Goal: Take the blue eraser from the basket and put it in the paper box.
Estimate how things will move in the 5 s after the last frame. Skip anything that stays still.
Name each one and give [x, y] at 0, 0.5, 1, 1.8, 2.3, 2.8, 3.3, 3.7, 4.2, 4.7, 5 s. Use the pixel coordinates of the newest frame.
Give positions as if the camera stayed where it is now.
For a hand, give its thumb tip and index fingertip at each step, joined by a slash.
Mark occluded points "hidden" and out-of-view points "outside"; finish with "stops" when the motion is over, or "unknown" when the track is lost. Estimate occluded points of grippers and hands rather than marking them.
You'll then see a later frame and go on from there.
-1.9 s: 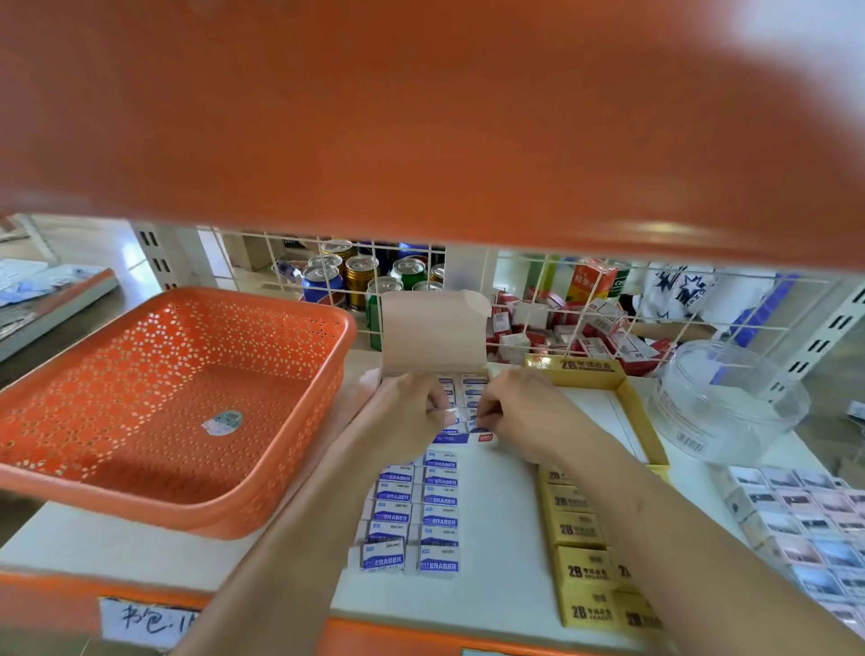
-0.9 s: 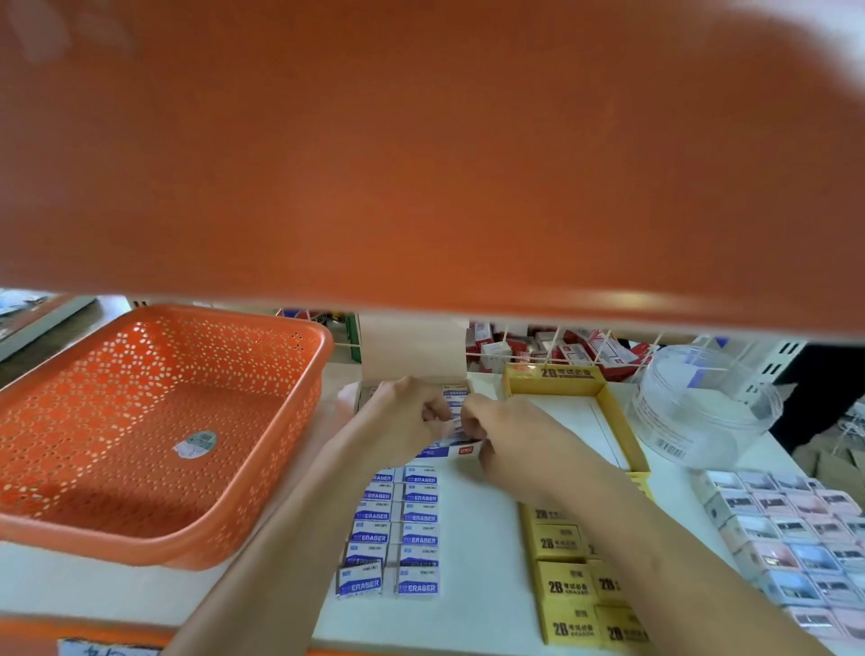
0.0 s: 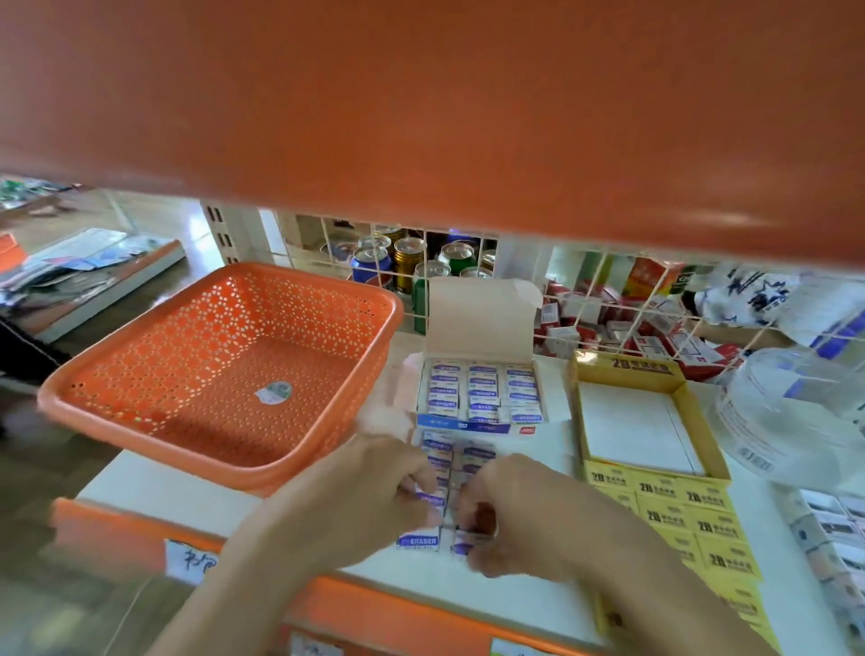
blue and white eraser: [418, 536] [440, 444] [450, 397] [452, 403] [446, 413] [451, 407] [443, 404] [443, 404] hidden hidden hidden
blue and white eraser: [468, 544] [488, 400] [488, 405] [482, 416] [482, 415] [482, 408] [482, 408] [482, 408] hidden hidden hidden
blue and white eraser: hidden hidden [441, 441] [441, 441] [441, 441] [441, 441] [441, 441] [439, 444] [447, 428] [448, 385] [450, 384]
blue and white eraser: [478, 450] [478, 450] [478, 450] [478, 450] [478, 450] [478, 450] [478, 450] [477, 450] [491, 377] [484, 384] [483, 388]
left hand: [446, 501]/[443, 489] [443, 450]/[442, 439] [456, 404]/[449, 386] [436, 396]/[445, 386] [460, 425]/[454, 395] [470, 415]/[463, 391] [430, 430]/[436, 444] [443, 449]/[436, 431] [444, 427]/[445, 427] [429, 380]/[435, 387] [426, 384]/[441, 394]
right hand: [466, 556]/[473, 537] [472, 401]/[476, 395] [494, 403]/[482, 408] [474, 415]/[482, 413] [480, 403]/[479, 401] [494, 417]/[496, 407] [473, 435]/[479, 439] [467, 454]/[463, 440] [493, 380]/[490, 370] [488, 384]/[476, 383] [483, 390]/[479, 388]

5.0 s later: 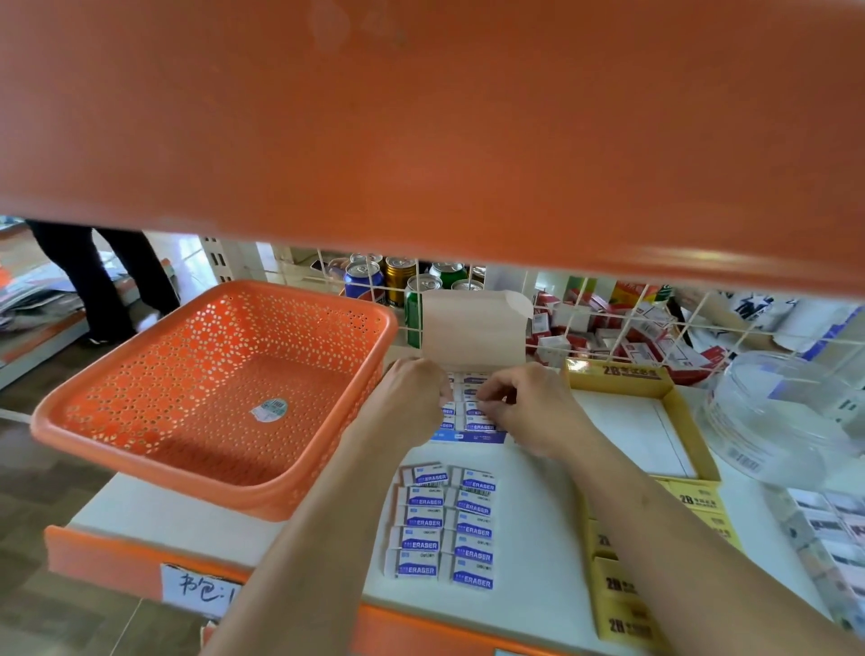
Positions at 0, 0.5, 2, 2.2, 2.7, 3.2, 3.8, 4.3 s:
blue and white eraser: [427, 475] [427, 475] [490, 383] [499, 383] [504, 387] hidden hidden hidden
blue and white eraser: [476, 480] [476, 480] [515, 386] [525, 385] [526, 387] hidden hidden hidden
blue and white eraser: [424, 496] [424, 496] [424, 496] [424, 496] [424, 496] [424, 496] [427, 503] [448, 377]
blue and white eraser: [473, 502] [473, 502] [473, 502] [473, 502] [473, 502] [473, 502] [466, 499] [475, 379]
left hand: [421, 397]/[436, 406] [432, 432]/[437, 443] [491, 376]/[492, 386] [491, 370]/[481, 393] [501, 376]/[494, 389] [453, 450]/[457, 453] [436, 508]/[434, 492] [443, 365]/[448, 362]
right hand: [477, 400]/[473, 399] [477, 421]/[475, 429] [526, 394]/[515, 391] [541, 388]/[535, 392] [544, 380]/[537, 389] [475, 514]/[479, 494] [475, 493]/[475, 494] [489, 374]/[475, 378]

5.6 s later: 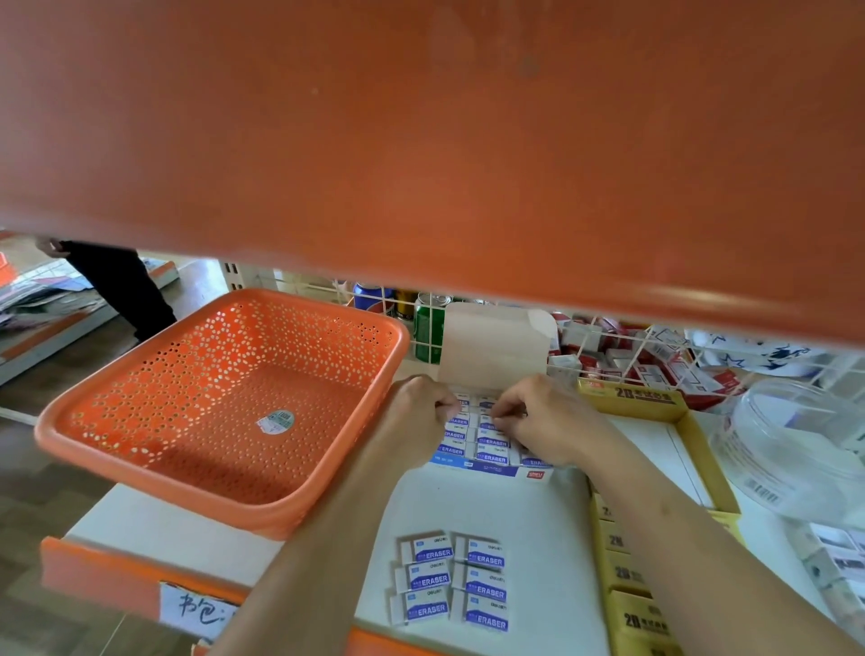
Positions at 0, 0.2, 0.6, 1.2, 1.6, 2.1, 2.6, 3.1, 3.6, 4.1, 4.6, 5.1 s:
blue and white eraser: [428, 548] [428, 548] [428, 548] [441, 537] [461, 416] [468, 415] [464, 413] hidden hidden hidden hidden hidden
blue and white eraser: [482, 553] [482, 553] [482, 553] [470, 539] [504, 404] [495, 414] [499, 414] hidden hidden hidden hidden hidden
blue and white eraser: [426, 575] [426, 575] [426, 575] [426, 575] [426, 575] [426, 575] [426, 575] [426, 575] [437, 574] [451, 485] [481, 412] [521, 407]
blue and white eraser: [484, 583] [484, 583] [484, 583] [484, 583] [484, 583] [484, 583] [484, 583] [484, 583] [463, 586] [498, 463] [526, 415] [544, 417]
left hand: [430, 406]/[435, 419] [439, 416]/[437, 436] [452, 466]/[454, 473] [453, 542]/[446, 531] [457, 412]/[465, 400] [464, 396]/[472, 400] [451, 395]/[463, 408] [451, 425]/[466, 426] [447, 590]/[439, 558] [462, 497]/[454, 494] [490, 409]/[486, 407] [526, 399]/[525, 404]
right hand: [492, 416]/[484, 415] [495, 430]/[487, 426] [476, 487]/[482, 495] [468, 538]/[474, 534] [511, 402]/[503, 395] [502, 415]/[490, 411] [502, 415]/[498, 415] [495, 426]/[493, 432] [466, 614]/[464, 578] [493, 476]/[501, 477] [539, 420]/[518, 416] [549, 427]/[536, 417]

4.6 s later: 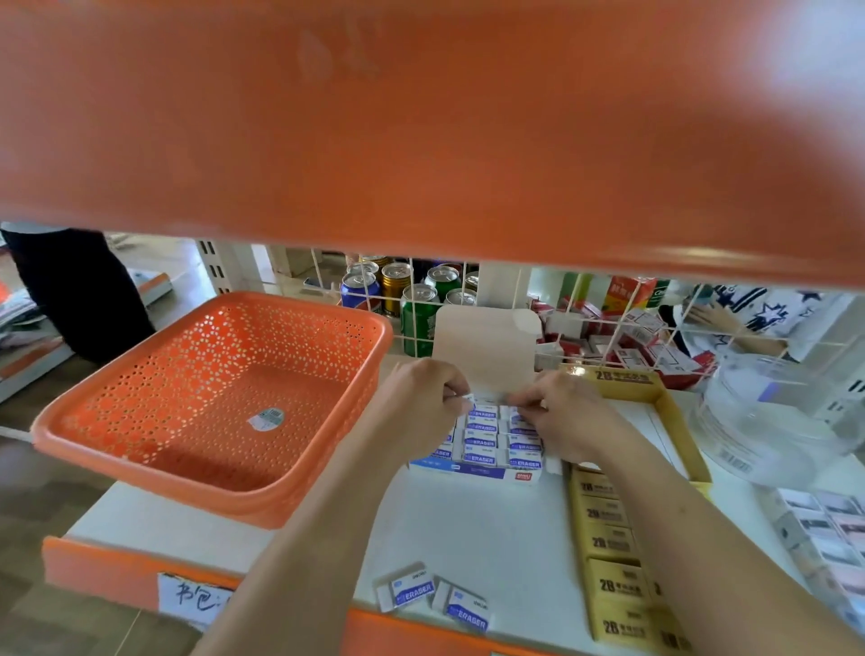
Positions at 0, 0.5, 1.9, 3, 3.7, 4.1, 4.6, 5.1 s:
blue and white eraser: [464, 399] [504, 393] hidden hidden hidden hidden hidden hidden
blue and white eraser: [508, 400] [526, 401] hidden hidden hidden hidden hidden hidden
blue and white eraser: [408, 587] [408, 587] [408, 587] [441, 393] [447, 389] [446, 393] hidden hidden
blue and white eraser: [465, 607] [465, 607] [467, 606] [478, 394] [484, 394] [486, 396] hidden hidden
left hand: [470, 394]/[468, 393] [507, 384]/[507, 390] [445, 523]/[443, 518] [441, 388]/[444, 384] [444, 379]/[447, 374] [435, 383]/[439, 386] [479, 396]/[473, 396] [476, 413]/[486, 384]
right hand: [519, 404]/[500, 401] [529, 410]/[517, 401] [455, 588]/[462, 555] [481, 384]/[473, 385] [489, 385]/[483, 394] [495, 385]/[487, 388] [505, 430]/[491, 391] [511, 435]/[498, 405]

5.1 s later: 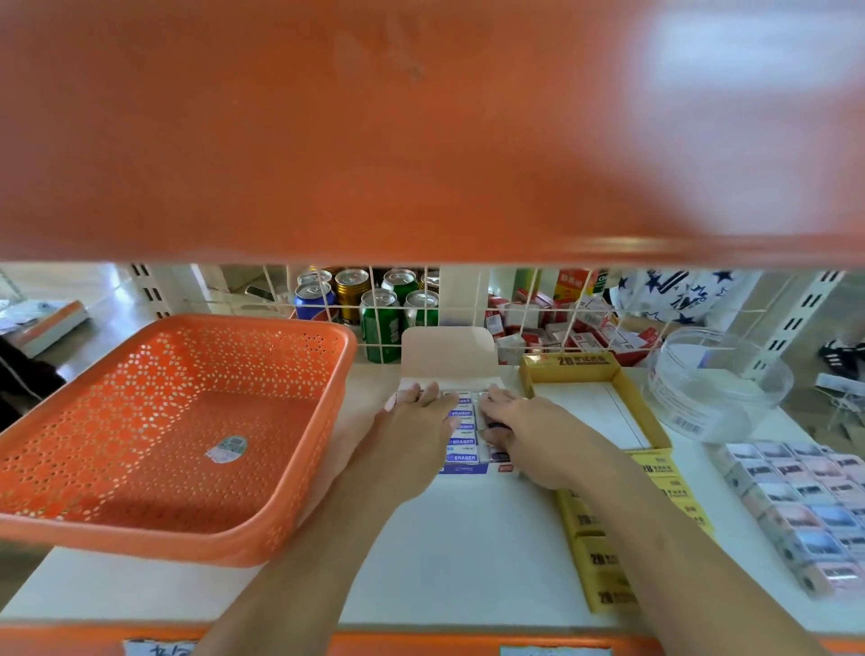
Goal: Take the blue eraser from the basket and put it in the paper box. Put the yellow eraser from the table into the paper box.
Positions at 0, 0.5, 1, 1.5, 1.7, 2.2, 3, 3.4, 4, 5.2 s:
yellow 2B eraser: [576, 461] [578, 461] [581, 462] [588, 410] [581, 431] [564, 446] stops
yellow 2B eraser: [654, 464] [656, 463] [658, 463] [652, 422] [613, 425] [595, 444] stops
yellow 2B eraser: hidden hidden hidden [573, 492] [573, 492] [573, 492] [573, 492] [580, 493] [589, 442] [566, 431]
yellow 2B eraser: [615, 463] [615, 463] [615, 463] [615, 463] [615, 463] [615, 463] [615, 463] [607, 465] [636, 425] [639, 446]
left hand: [452, 413]/[457, 382] [600, 459]/[591, 463] [594, 461]/[572, 428] [598, 407]/[582, 396] [588, 425]/[582, 419] [564, 436]/[570, 440] [586, 443]/[579, 452] [606, 495]/[577, 482] [599, 444]/[593, 435] [552, 414]/[552, 416]
right hand: [489, 430]/[472, 402] [638, 447]/[630, 435] [654, 462]/[656, 447] [653, 430]/[653, 410] [625, 425]/[613, 409] [627, 433]/[596, 441] [616, 441]/[630, 443] [595, 459]/[604, 441] [636, 413]/[633, 416] [644, 423]/[620, 410]

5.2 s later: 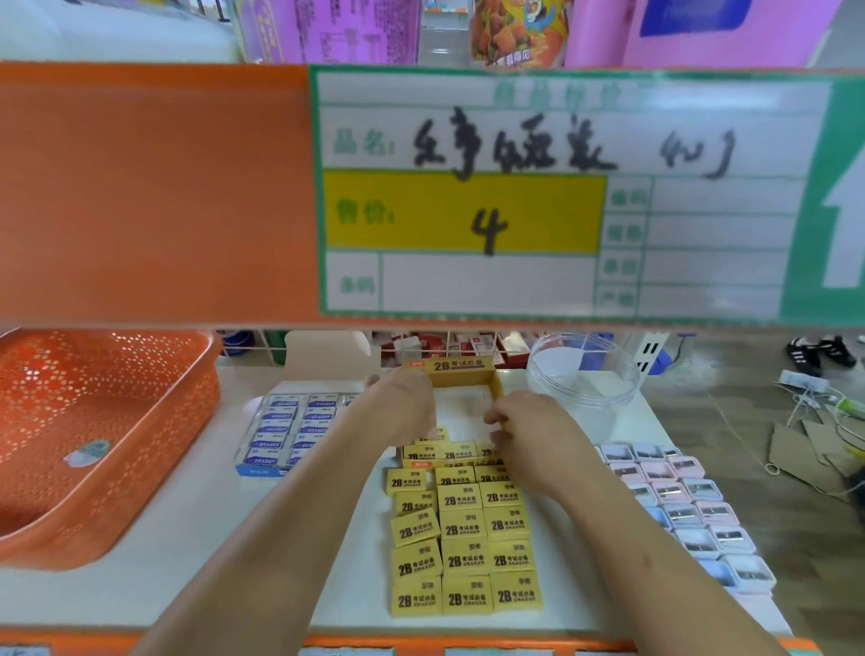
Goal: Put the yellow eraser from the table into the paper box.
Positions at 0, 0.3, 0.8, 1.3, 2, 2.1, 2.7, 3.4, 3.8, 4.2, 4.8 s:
yellow 2B eraser: [407, 480] [407, 480] [410, 482] [413, 475] [459, 422] [460, 423] [450, 429] [433, 435] [419, 437] [428, 437] [429, 436]
yellow 2B eraser: [500, 495] [500, 495] [498, 490] [494, 477] [488, 421] [488, 422] [480, 415] [470, 427] [452, 434] stops
left hand: [420, 417]/[425, 419] [410, 415]/[412, 424] [410, 489]/[399, 482] [404, 479]/[408, 473] [454, 406]/[460, 406] [452, 407]/[463, 408] [457, 413]/[456, 420] [419, 402]/[435, 410] [415, 407]/[408, 416] [454, 430]/[447, 424] [436, 421]/[451, 418]
right hand: [495, 427]/[480, 413] [478, 481]/[480, 476] [483, 502]/[477, 485] [482, 480]/[491, 473] [489, 420]/[483, 421] [491, 420]/[482, 420] [473, 426]/[463, 429] [473, 424]/[461, 422] [453, 430]/[441, 423] [476, 422]/[483, 441] [488, 425]/[475, 424]

